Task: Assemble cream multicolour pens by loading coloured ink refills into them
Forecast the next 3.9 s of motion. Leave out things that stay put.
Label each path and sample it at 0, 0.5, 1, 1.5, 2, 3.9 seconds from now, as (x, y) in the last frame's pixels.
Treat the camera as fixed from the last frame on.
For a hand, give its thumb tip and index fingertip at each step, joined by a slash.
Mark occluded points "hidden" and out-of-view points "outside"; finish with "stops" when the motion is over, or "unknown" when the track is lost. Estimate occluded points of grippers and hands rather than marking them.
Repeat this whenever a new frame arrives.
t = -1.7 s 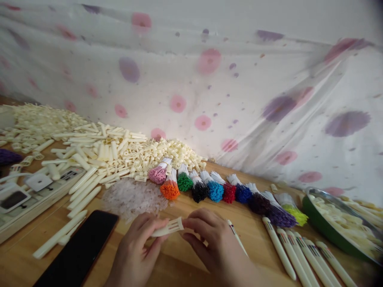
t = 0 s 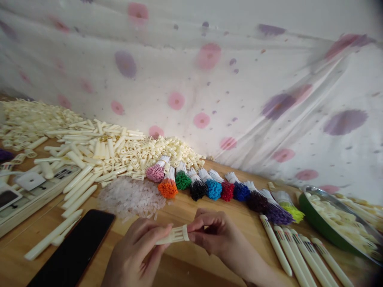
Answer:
cream slotted pen barrel: (172, 235) (167, 229) (167, 226) (171, 225) (164, 220) (147, 209)
left hand: (159, 238)/(173, 228) (158, 234)/(168, 223) (153, 230)/(169, 220) (156, 228)/(171, 219) (152, 224)/(164, 216) (151, 212)/(149, 205)
right hand: (185, 235)/(181, 239) (183, 237)/(177, 233) (183, 232)/(177, 225) (181, 229)/(178, 225) (186, 227)/(181, 217) (168, 176)/(168, 177)

